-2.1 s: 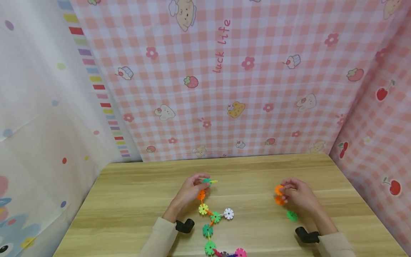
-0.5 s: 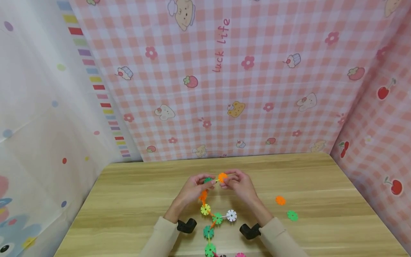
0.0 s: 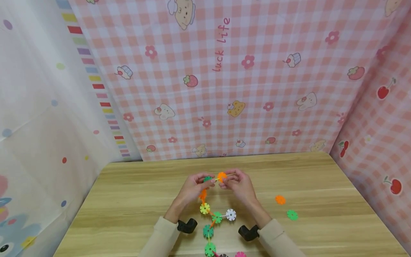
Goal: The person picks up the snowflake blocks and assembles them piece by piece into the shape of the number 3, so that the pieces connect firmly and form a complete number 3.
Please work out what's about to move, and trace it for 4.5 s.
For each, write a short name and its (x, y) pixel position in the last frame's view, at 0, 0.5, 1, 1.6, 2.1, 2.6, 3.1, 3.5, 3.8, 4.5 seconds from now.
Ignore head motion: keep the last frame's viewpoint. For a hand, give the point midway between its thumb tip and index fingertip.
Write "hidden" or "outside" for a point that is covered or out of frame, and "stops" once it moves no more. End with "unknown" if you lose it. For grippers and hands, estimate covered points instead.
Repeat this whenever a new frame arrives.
orange snowflake block: (222, 177) (222, 178) (222, 178) (218, 178) (213, 180) (211, 182) (208, 182) (210, 183) (211, 182) (214, 181)
orange snowflake block: (280, 200) (280, 200) (280, 200) (280, 200) (280, 200) (280, 199) (280, 199) (281, 199) (281, 197) (254, 186)
left hand: (214, 176) (214, 176) (215, 177) (213, 176) (210, 177) (207, 177) (204, 178) (206, 178) (207, 178) (210, 177)
right hand: (222, 174) (223, 176) (223, 177) (233, 175) (266, 183) (276, 192) (274, 196) (276, 197) (277, 194) (251, 182)

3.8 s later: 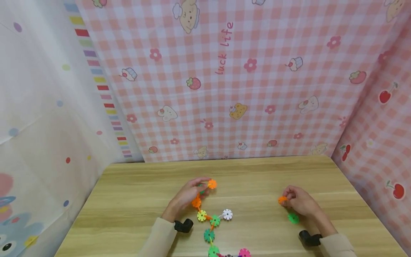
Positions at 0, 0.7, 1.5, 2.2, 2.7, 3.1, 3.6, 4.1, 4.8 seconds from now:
orange snowflake block: (283, 200) (256, 189) (228, 183) (225, 184) (226, 185) (226, 184) (223, 183) (221, 184) (220, 184)
right hand: (278, 197) (253, 185) (227, 181) (224, 182) (224, 183) (224, 183) (243, 186) (272, 193) (287, 211)

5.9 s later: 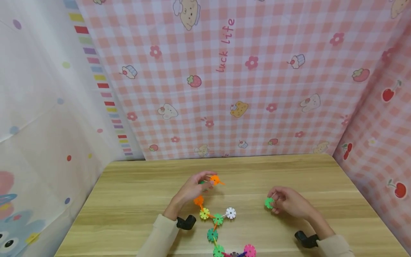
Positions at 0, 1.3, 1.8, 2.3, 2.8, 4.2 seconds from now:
green snowflake block: (269, 203) (231, 186) (230, 185) (229, 186) (228, 185) (220, 183)
left hand: (214, 176) (216, 174) (216, 175) (217, 176) (216, 175) (205, 176)
right hand: (267, 198) (231, 181) (230, 182) (229, 183) (229, 181) (245, 232)

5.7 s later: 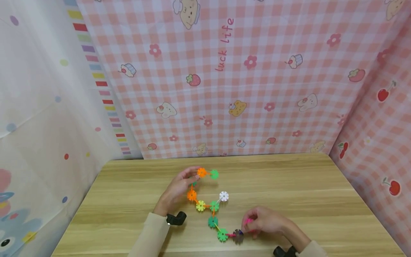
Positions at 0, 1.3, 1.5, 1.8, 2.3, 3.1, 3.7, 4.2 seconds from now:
multicolored snowflake block chain: (215, 206) (222, 195) (222, 193) (222, 192) (224, 190) (220, 194) stops
orange snowflake block: (202, 173) (197, 175) (197, 174) (196, 174) (194, 178) (190, 190) (189, 191) (192, 187)
orange snowflake block: (208, 173) (204, 174) (203, 173) (202, 172) (199, 177) (192, 196) (191, 197) (192, 193)
green snowflake block: (215, 174) (209, 172) (210, 171) (208, 171) (203, 183) (194, 201) (192, 202) (193, 198)
left hand: (200, 170) (196, 176) (197, 176) (196, 176) (194, 176) (189, 183) (185, 185) (189, 188)
right hand: (241, 225) (250, 190) (250, 189) (251, 189) (252, 187) (248, 195) (245, 188) (245, 193)

